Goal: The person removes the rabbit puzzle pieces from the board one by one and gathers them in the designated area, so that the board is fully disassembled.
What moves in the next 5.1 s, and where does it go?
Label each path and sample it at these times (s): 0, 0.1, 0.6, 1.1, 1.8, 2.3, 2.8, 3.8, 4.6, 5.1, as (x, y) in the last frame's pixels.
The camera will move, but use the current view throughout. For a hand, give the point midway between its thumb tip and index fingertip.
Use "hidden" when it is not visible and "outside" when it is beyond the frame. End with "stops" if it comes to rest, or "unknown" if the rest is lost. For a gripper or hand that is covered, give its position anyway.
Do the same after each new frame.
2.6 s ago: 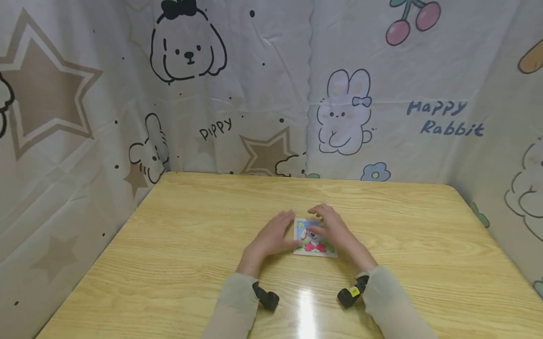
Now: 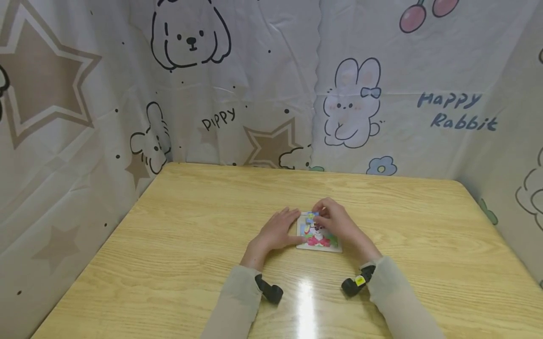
blue corner puzzle piece with yellow-green motif: (311, 218) (313, 219) (330, 220) (346, 221) (354, 222) (353, 224) hidden hidden hidden hidden
right hand: (312, 213) (315, 213) (332, 214) (346, 216) (354, 218) (352, 218) (343, 217) (312, 218) stops

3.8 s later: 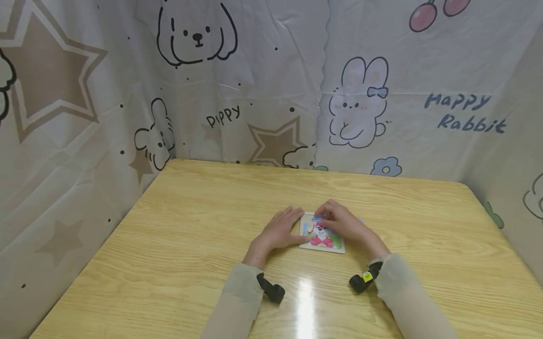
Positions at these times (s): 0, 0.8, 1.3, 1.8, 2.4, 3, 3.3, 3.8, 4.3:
blue edge puzzle piece with red patch: (318, 220) (319, 219) (320, 218) (319, 219) (320, 219) (327, 220) (337, 221) (352, 222) (366, 223)
right hand: (315, 217) (313, 219) (313, 218) (317, 215) (319, 214) (327, 215) (337, 215) (350, 216) (364, 218)

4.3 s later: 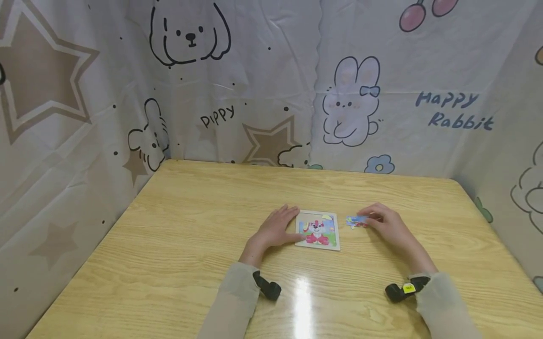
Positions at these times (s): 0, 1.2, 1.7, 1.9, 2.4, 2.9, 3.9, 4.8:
right hand: (358, 215) (366, 216) (363, 215) (353, 216) (333, 217) (323, 220) (323, 219) (326, 214)

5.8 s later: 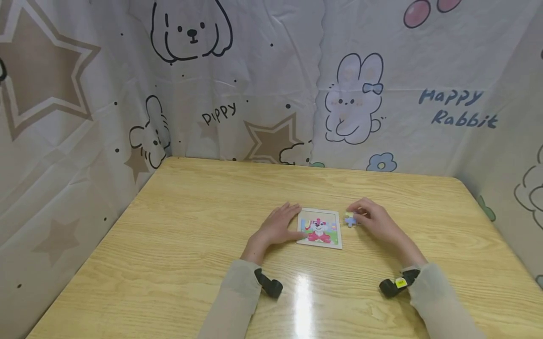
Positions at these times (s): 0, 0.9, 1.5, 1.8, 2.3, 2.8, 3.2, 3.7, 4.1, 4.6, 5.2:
blue corner puzzle piece with pale yellow cloud: (350, 220) (376, 222) (390, 224) stops
right hand: (348, 212) (374, 214) (387, 215) (388, 216) (385, 217) (384, 217) (369, 213) (335, 214) (314, 218) (305, 221) (306, 219)

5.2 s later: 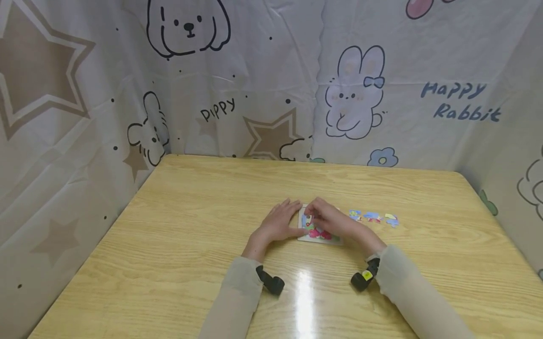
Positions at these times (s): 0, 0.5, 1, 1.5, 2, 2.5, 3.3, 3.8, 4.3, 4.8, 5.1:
blue edge puzzle piece with rabbit ear: (307, 220) (308, 221) (321, 221) (336, 224) (348, 226) (357, 228) stops
right hand: (307, 216) (309, 214) (324, 216) (337, 218) (348, 221) (357, 223) (356, 224) (350, 221) (328, 218) (318, 218) (318, 218)

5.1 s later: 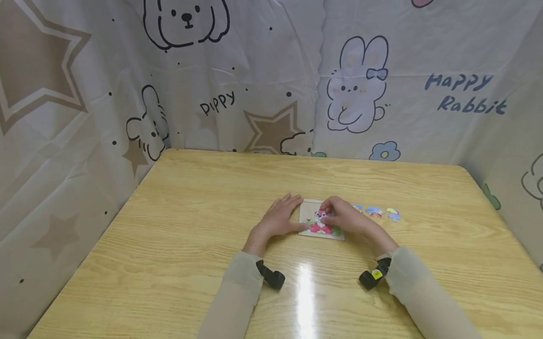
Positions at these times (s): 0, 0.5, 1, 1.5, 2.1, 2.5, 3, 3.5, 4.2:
puzzle piece with rabbit face: (322, 218) (320, 217) (321, 216) (321, 217) (319, 216) (329, 215) (347, 219) (363, 221) (378, 223)
right hand: (319, 213) (320, 212) (320, 212) (321, 212) (319, 211) (328, 209) (348, 213) (362, 215) (377, 218)

